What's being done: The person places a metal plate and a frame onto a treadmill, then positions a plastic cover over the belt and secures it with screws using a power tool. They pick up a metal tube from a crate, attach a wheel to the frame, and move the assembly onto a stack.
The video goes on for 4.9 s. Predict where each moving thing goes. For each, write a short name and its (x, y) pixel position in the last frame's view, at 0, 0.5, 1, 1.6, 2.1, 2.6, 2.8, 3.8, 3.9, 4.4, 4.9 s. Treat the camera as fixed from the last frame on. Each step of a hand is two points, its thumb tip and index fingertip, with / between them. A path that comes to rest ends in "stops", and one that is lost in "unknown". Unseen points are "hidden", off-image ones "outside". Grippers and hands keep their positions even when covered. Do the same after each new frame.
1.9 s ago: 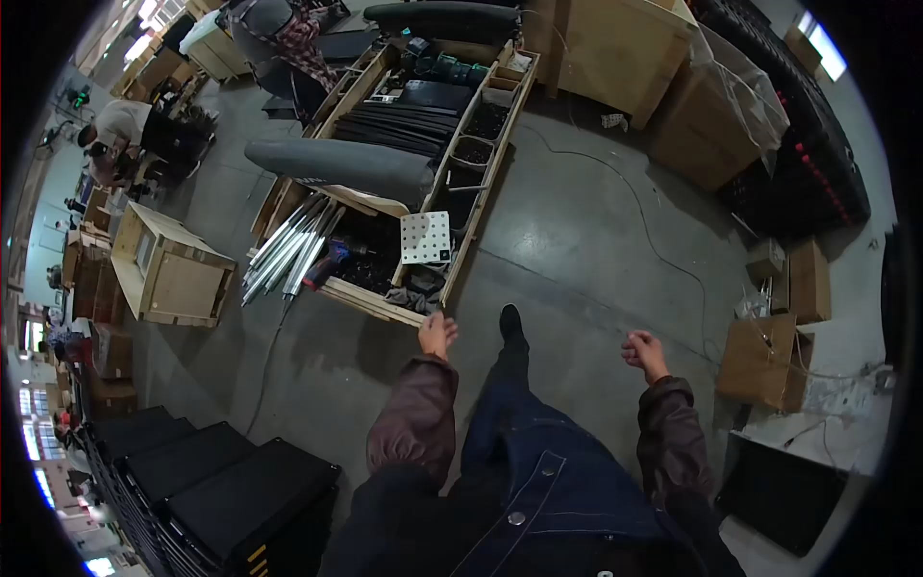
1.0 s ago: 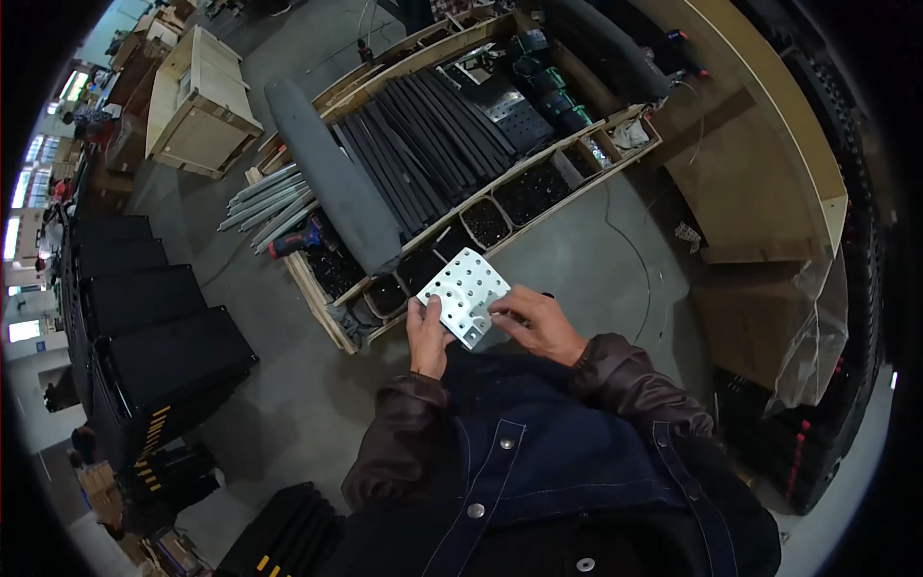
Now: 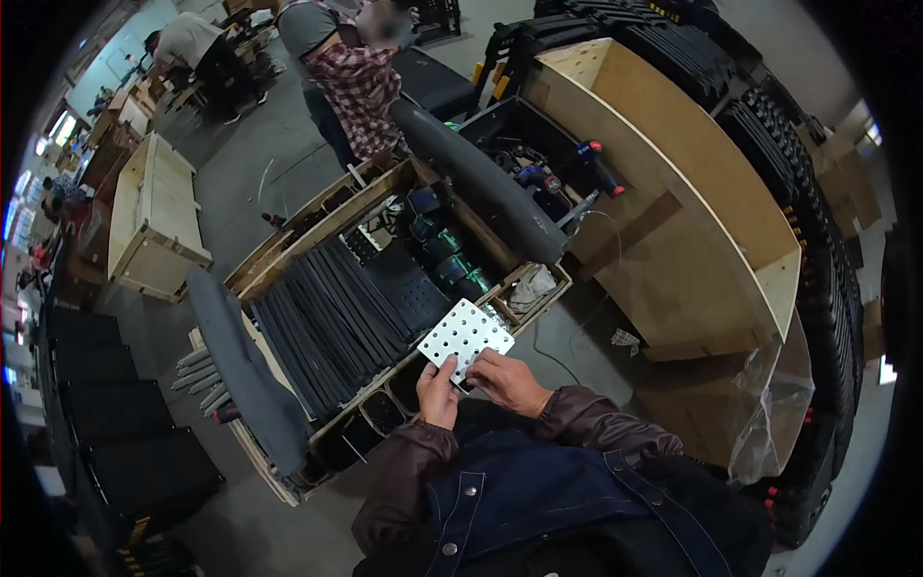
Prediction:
perforated square plate, white on one side and black on the other: (466, 342) (471, 318) (474, 348) (422, 391) (417, 377) (410, 380) (417, 424) (492, 400) (507, 405) (526, 433) (526, 501)
small black rubber pad: hidden hidden hidden hidden hidden (452, 323) (435, 295) hidden hidden hidden (540, 431)
left hand: (449, 355)/(448, 347) (448, 346)/(445, 336) (456, 369)/(455, 360) (403, 398)/(411, 389) (403, 386)/(405, 379) (389, 395)/(390, 378) (405, 404)/(422, 394) (476, 387)/(474, 370) (479, 395)/(484, 376) (518, 420)/(512, 405) (502, 498)/(512, 482)
right hand: (473, 383)/(472, 374) (490, 320)/(492, 274) (482, 342)/(478, 339) (436, 378)/(432, 369) (433, 408)/(426, 398) (458, 304)/(451, 311) (446, 285)/(441, 293) (470, 302)/(472, 303) (468, 308)/(469, 310) (482, 348)/(485, 348) (544, 428)/(546, 427)

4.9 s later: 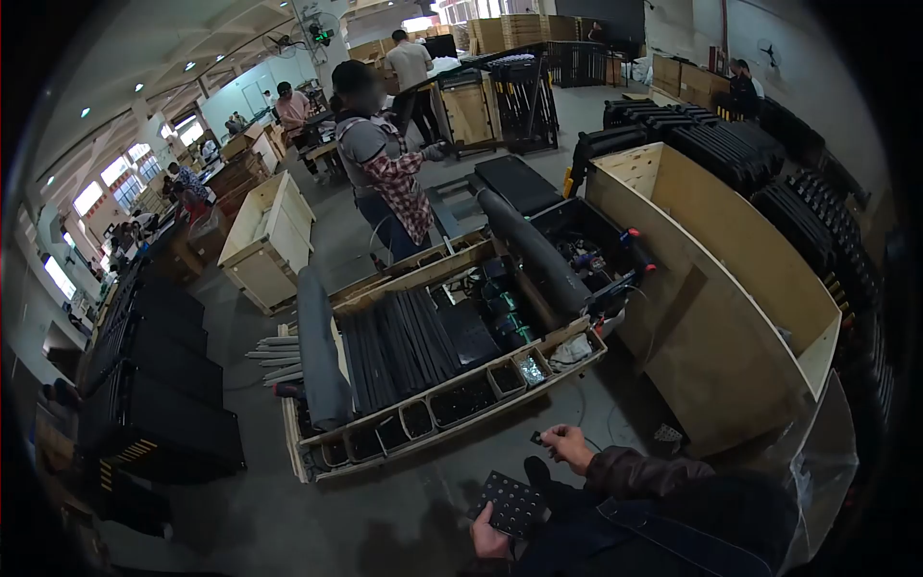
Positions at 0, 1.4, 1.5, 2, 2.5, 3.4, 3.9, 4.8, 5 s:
perforated square plate, white on one side and black on the other: (509, 505) (472, 404) (477, 393) (484, 364) (482, 355) (444, 379) (411, 408) (373, 418) (363, 413)
small black rubber pad: (538, 439) (527, 249) (523, 255) (521, 264) hidden hidden hidden hidden hidden
small black rubber pad: hidden hidden hidden hidden hidden (442, 329) (374, 334) (357, 340) hidden
left hand: (489, 503)/(504, 492) (447, 393)/(455, 387) (448, 381)/(457, 376) (461, 346)/(470, 341) (459, 337)/(469, 333) (413, 353)/(438, 344) (369, 402)/(388, 388) (337, 412)/(353, 401) (327, 404)/(344, 392)
right hand: (542, 436)/(545, 438) (527, 246)/(529, 249) (522, 252)/(525, 255) (521, 264)/(526, 265) (503, 268)/(496, 255) (449, 328)/(442, 326) (372, 331)/(376, 334) (353, 347)/(351, 335) (338, 368)/(336, 362)

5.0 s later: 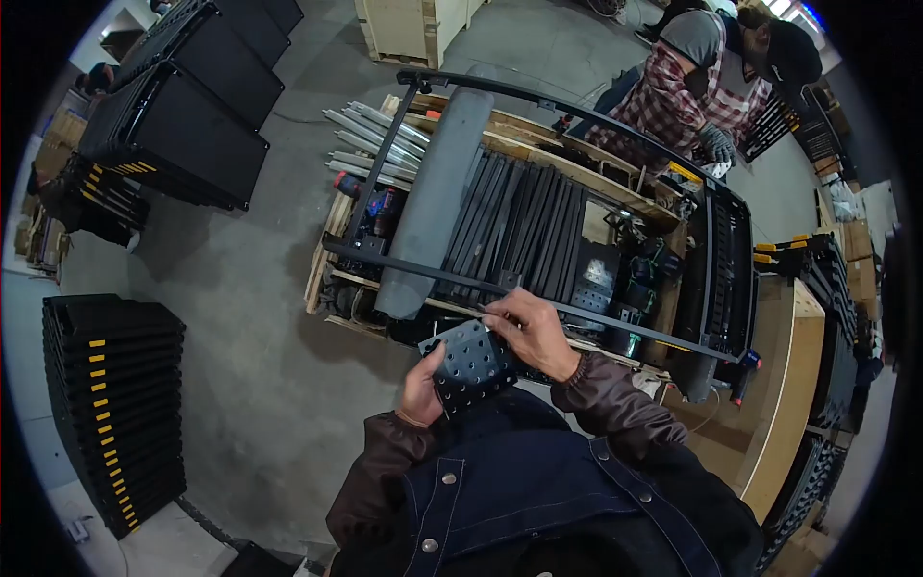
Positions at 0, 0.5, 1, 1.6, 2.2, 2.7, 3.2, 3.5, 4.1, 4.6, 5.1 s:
perforated square plate, white on one side and black on the other: (469, 366) (397, 348) (328, 356) (356, 330) (371, 305) (361, 315) stops
long black strip: hidden hidden hidden hidden hidden (519, 237) (550, 231) (546, 230) (548, 229) (534, 282) (541, 384)
small black rubber pad: (482, 317) (407, 293) (379, 244) (367, 241) hidden hidden hidden hidden hidden hidden hidden
left hand: (436, 342)/(466, 334) (365, 323)/(394, 314) (304, 339)/(324, 333) (348, 326)/(353, 322) (361, 303)/(354, 293) (366, 358)/(365, 353) (498, 312)/(500, 304) (516, 272)/(518, 283) (507, 279)/(506, 283) (523, 306)/(524, 306) (520, 352)/(518, 349)
right hand: (492, 319)/(494, 307) (414, 292)/(417, 292) (378, 239)/(383, 243) (370, 240)/(381, 220) (475, 349)/(477, 343) (503, 289)/(509, 290) (554, 283)/(549, 278) (541, 275)/(534, 280) (543, 277)/(546, 278) (550, 355)/(544, 361) (550, 432)/(550, 438)

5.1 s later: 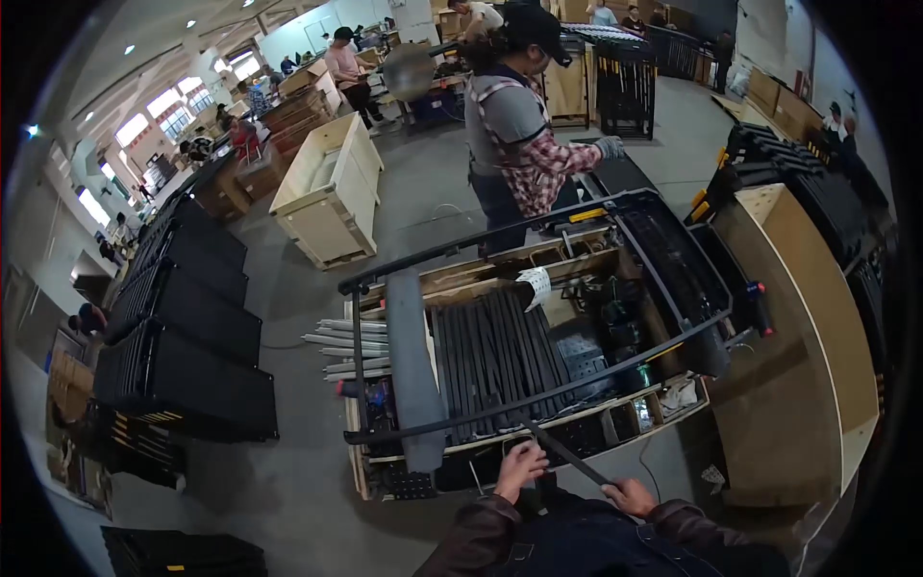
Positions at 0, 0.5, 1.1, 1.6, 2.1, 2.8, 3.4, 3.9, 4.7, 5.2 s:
long black strip: (573, 459) (614, 459) (658, 441) (639, 439) (628, 440) (634, 445) (687, 368) (702, 303) (601, 315) (598, 318)
black treadmill deck with UREVO belt: hidden hidden hidden hidden hidden hidden (656, 136) (656, 136) (536, 292) (538, 299)
left hand: (533, 446)/(535, 444) (466, 391)/(469, 388) (473, 389)/(478, 386) (482, 392)/(487, 390) (782, 439)/(788, 410) (796, 513)/(800, 461) (592, 389)/(579, 377) (614, 283)/(577, 239) (555, 364)/(551, 360) (561, 363)/(553, 356)
right hand: (601, 489)/(608, 493) (646, 493)/(642, 497) (687, 473)/(680, 477) (674, 472)/(669, 477) (670, 471)/(666, 478) (683, 468)/(679, 478) (736, 441)/(724, 447) (768, 420)/(749, 415) (609, 331)/(608, 318) (603, 330)/(602, 317)

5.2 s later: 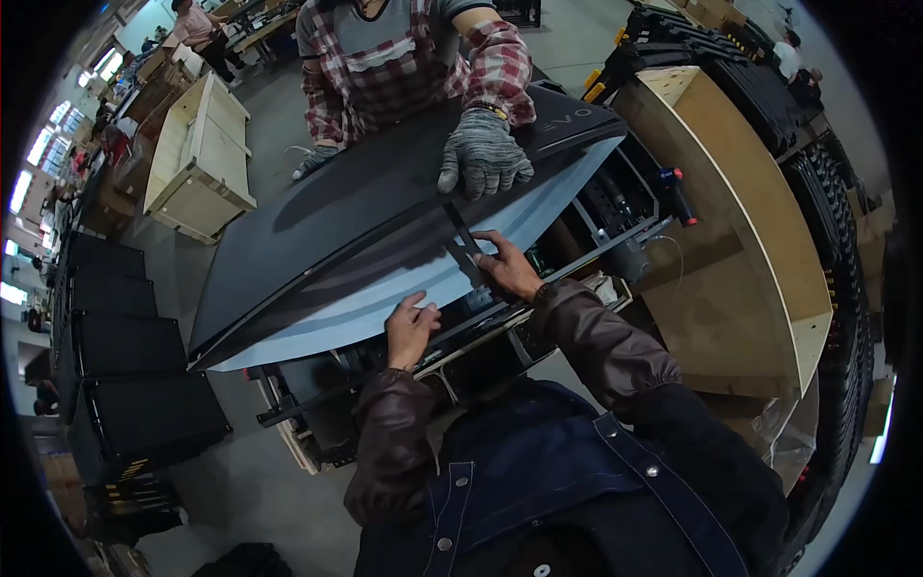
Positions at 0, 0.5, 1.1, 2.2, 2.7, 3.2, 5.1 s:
black treadmill deck with UREVO belt: (397, 231) (416, 216) (433, 226) (412, 247) (417, 246) (415, 250) (403, 250)
left hand: (432, 305)/(425, 294) (291, 266)/(305, 269) (354, 327)/(368, 332) (467, 297)/(449, 269) (273, 396)/(265, 394) (268, 393)/(265, 391) (500, 472)/(501, 474)
right hand: (475, 256)/(473, 239) (488, 259)/(489, 229) (604, 192)/(603, 209) (603, 214)/(597, 189) (597, 207)/(601, 202) (602, 208)/(600, 202) (631, 278)/(631, 277)

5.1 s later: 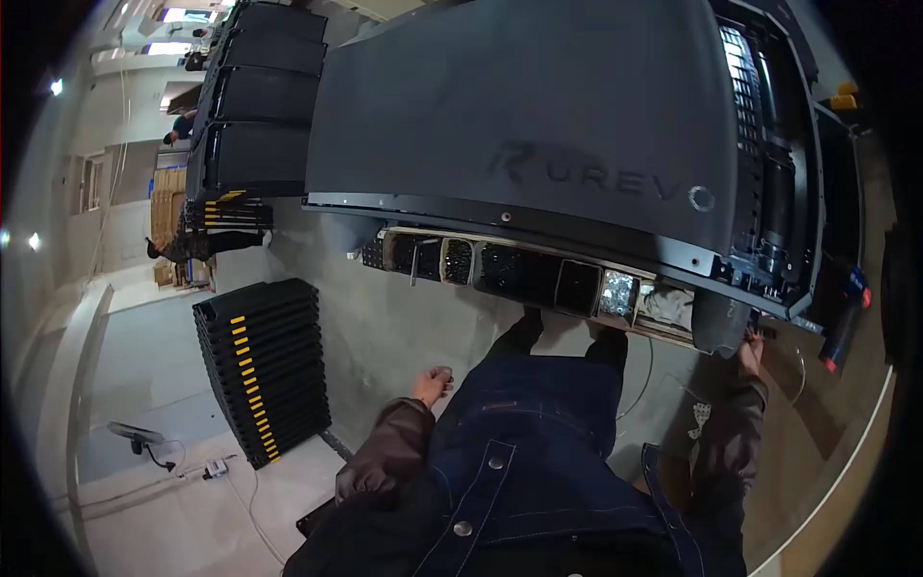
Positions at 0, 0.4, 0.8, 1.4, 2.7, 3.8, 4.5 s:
orange pneumatic screwdriver: (756, 330) (763, 436) (689, 511) (514, 444) (551, 314) (410, 183) (415, 190)
left hand: (449, 370)/(452, 372) (405, 278)/(406, 278) (411, 251)/(406, 244) (405, 250)/(406, 250) (479, 292)/(480, 286) (438, 218)/(472, 237) (419, 196)/(450, 202)
right hand: (740, 333)/(742, 332) (782, 446)/(782, 429) (712, 525)/(721, 507) (512, 426)/(564, 418) (513, 289)/(562, 236) (389, 215)/(388, 172) (399, 217)/(396, 166)

